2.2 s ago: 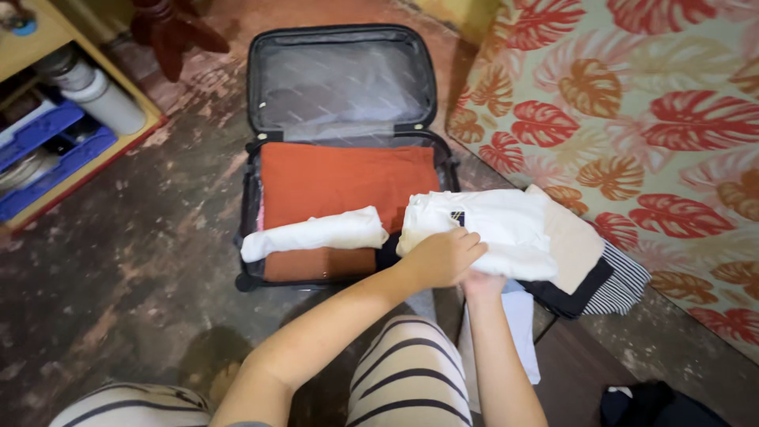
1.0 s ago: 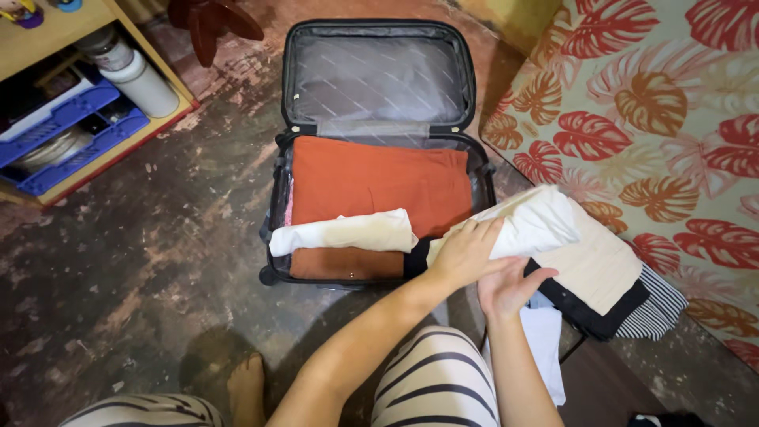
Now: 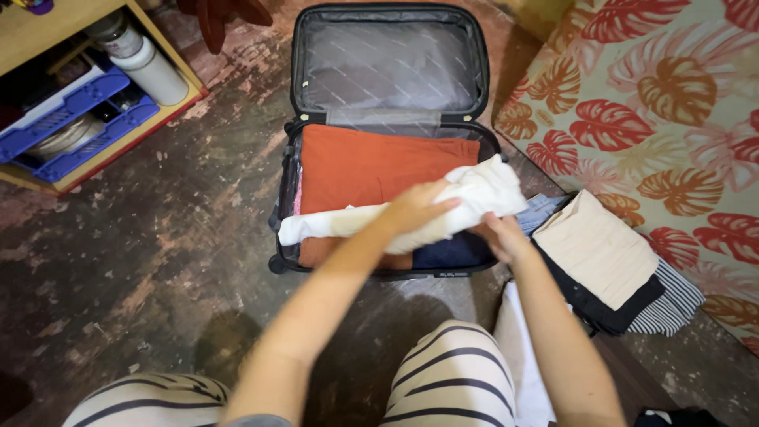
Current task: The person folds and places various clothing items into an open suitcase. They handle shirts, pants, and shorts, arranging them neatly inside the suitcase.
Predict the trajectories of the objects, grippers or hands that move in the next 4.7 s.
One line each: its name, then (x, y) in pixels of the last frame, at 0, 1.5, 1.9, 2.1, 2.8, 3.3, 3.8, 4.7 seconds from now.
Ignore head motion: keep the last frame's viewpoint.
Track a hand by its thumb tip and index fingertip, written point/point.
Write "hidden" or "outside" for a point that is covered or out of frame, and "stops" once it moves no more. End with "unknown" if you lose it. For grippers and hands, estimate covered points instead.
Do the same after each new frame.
white garment: (460, 204) (345, 201) (335, 205) (336, 208) (344, 209) (348, 200) (335, 199) (335, 199)
pale lavender shirt: (517, 344) (517, 344) (517, 344) (517, 344) (517, 344) (517, 344) (513, 345) (423, 327)
left hand: (456, 204)/(451, 190) (347, 176)/(348, 178) (324, 208)/(338, 181) (322, 211)/(338, 186) (332, 211)/(335, 182) (340, 214)/(345, 170) (396, 234)/(414, 195) (400, 330)/(393, 319)
right hand: (491, 213)/(483, 180) (344, 216)/(355, 177) (342, 218)/(353, 190) (338, 216)/(353, 188) (340, 208)/(368, 197) (448, 259)/(471, 257) (510, 353)/(540, 378) (415, 372)/(419, 361)

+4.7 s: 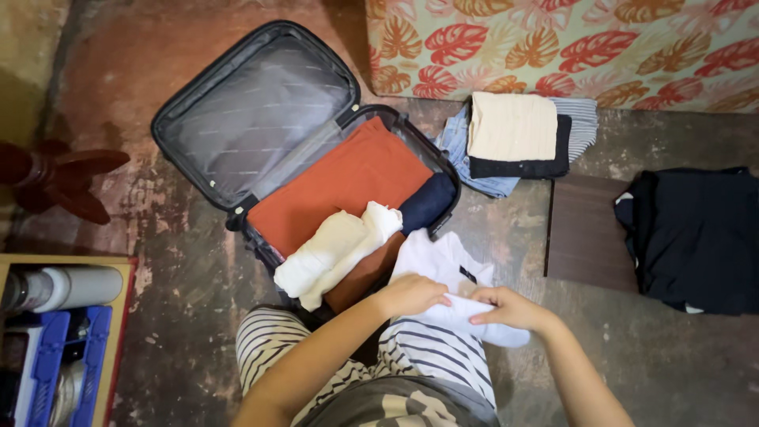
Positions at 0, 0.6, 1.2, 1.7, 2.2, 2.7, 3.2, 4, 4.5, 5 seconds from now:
pale lavender shirt: (454, 288) (445, 294) (443, 311) (449, 303) (391, 279) (283, 223) (294, 226) (296, 228) (298, 216) (308, 204)
left hand: (443, 306)/(432, 301) (454, 292)/(454, 280) (449, 296)/(427, 293) (433, 315)/(439, 278) (388, 292)/(393, 259) (269, 243)/(270, 231) (283, 245)/(278, 230) (290, 242)/(264, 238) (310, 235)/(299, 214) (324, 223)/(309, 201)
right hand: (475, 323)/(471, 312) (454, 330)/(464, 306) (443, 328)/(455, 297) (448, 289)/(447, 285) (412, 272)/(395, 247) (321, 220)/(297, 214) (314, 225)/(304, 200) (298, 228)/(310, 200) (313, 231)/(323, 202) (433, 171)/(427, 173)

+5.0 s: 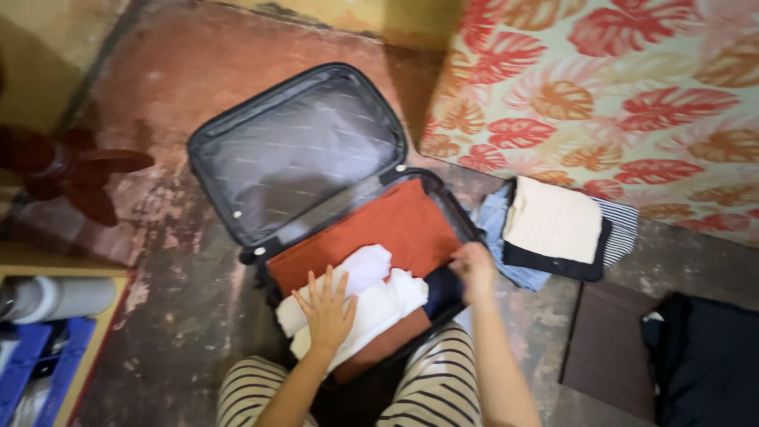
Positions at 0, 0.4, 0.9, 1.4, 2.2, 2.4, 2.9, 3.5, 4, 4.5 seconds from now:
pale lavender shirt: (346, 279) (315, 288) stops
cream garment: (554, 219) (552, 210) (574, 191) (350, 313) (345, 297) (343, 299) (325, 293) (307, 262) (310, 265) (309, 251)
left hand: (358, 298)/(347, 272) (415, 307)/(405, 276) (429, 315)/(415, 283) (335, 361)/(329, 342) (339, 303)/(329, 305) (338, 302)/(330, 292) (326, 316)/(315, 285) (312, 283)/(294, 267) (298, 264)/(279, 253) (290, 252)/(280, 246)
right hand: (472, 250)/(464, 249) (554, 228)/(541, 232) (565, 216)/(576, 206) (371, 356)/(356, 344) (344, 334)/(337, 303) (344, 324)/(336, 291) (329, 315)/(318, 284) (303, 275)/(302, 255) (304, 259)/(315, 232) (299, 264)/(307, 236)

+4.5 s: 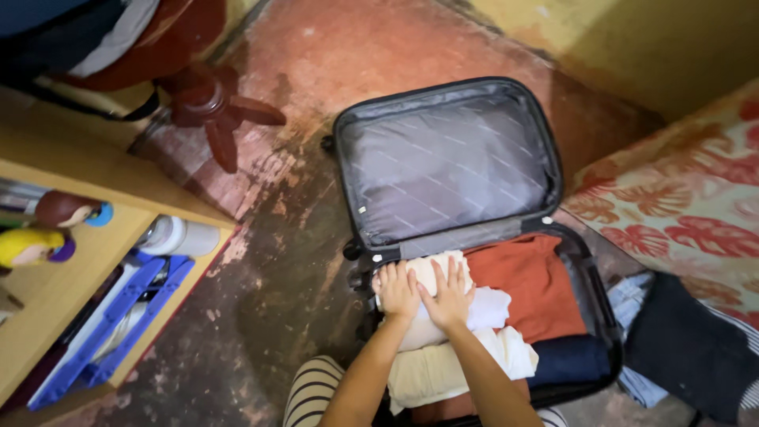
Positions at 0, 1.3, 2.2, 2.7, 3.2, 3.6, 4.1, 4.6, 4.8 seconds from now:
cream garment: (422, 276) (408, 285) stops
black shorts: (691, 346) (691, 346) outside (553, 293) (511, 298) (525, 305) (521, 297) stops
light blue denim shorts: (627, 320) (627, 320) (627, 320) (627, 320) (627, 320) (627, 320) (654, 350) (682, 351) outside
left hand: (411, 275)/(402, 263) (468, 321)/(446, 283) (490, 386)/(510, 353) (491, 389)/(501, 340) (483, 387)/(483, 354) (484, 390)/(482, 359) (512, 392)/(514, 366) (492, 374)/(493, 362) (490, 375)/(492, 360)
right hand: (416, 291)/(432, 264) (650, 387)/(634, 376) outside (652, 333)/(626, 309) (565, 322)/(570, 300) (540, 335)/(578, 316) (646, 394)/(651, 398) (697, 378)/(687, 356) outside

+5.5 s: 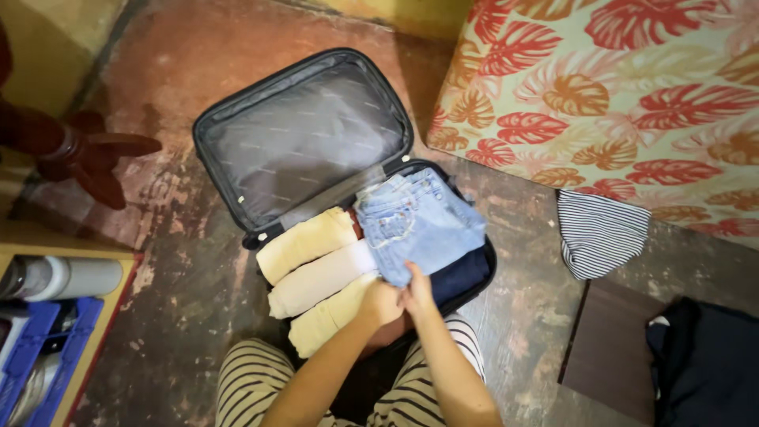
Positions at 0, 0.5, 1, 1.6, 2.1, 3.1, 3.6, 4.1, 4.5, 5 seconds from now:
plain black garment: (714, 365) (714, 365) (714, 365) (714, 365) (714, 365) outside outside outside outside hidden
black garment with white polka dots: (657, 329) (657, 329) (657, 329) (657, 329) (657, 329) (645, 324) (603, 320) (649, 351) stops
left hand: (401, 302)/(397, 297) (411, 278)/(405, 229) (408, 291)/(405, 239) (422, 286)/(417, 235) (564, 331)/(563, 300) (534, 358)/(533, 337) (531, 356)/(530, 338) (502, 354)/(501, 340) (526, 348)/(525, 335) (565, 340)/(562, 374)
right hand: (409, 264)/(410, 256) (469, 245)/(479, 244) (467, 225)/(469, 214) (547, 273)/(558, 259) (689, 415)/(648, 392) (647, 384)/(638, 378) (578, 359)/(567, 351) (634, 322)/(661, 298) (665, 356)/(669, 319) outside

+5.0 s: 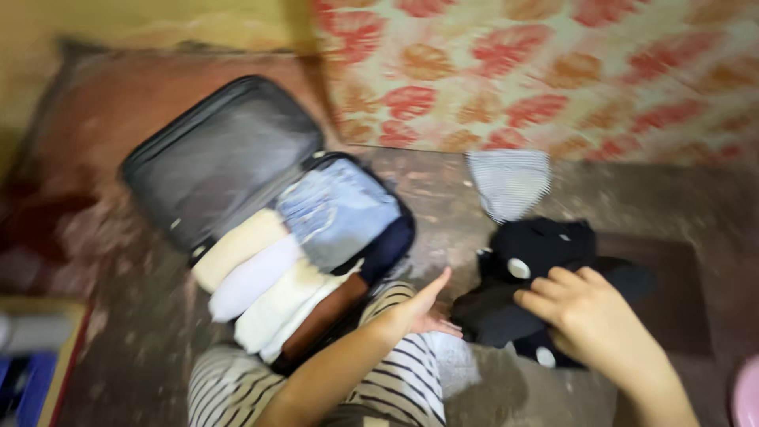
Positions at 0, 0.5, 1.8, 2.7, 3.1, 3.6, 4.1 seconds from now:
plain black garment: (540, 302) (343, 217) (327, 217) (332, 199) (343, 203) (352, 213) (352, 213)
black garment with white polka dots: (536, 255) (536, 255) (536, 255) (536, 255) (536, 255) (536, 255) (557, 287)
left hand: (444, 268)/(461, 306) (316, 212)/(328, 207) (286, 210)/(278, 219) (345, 181)/(340, 156) (323, 208)/(303, 181) (352, 215)/(342, 188) (430, 273)/(432, 246)
right hand: (555, 324)/(517, 296) (337, 287)/(312, 279) (377, 233)/(390, 221) (336, 273)/(356, 220) (360, 278)/(367, 233) (504, 296)/(547, 293) (538, 307)/(551, 294)

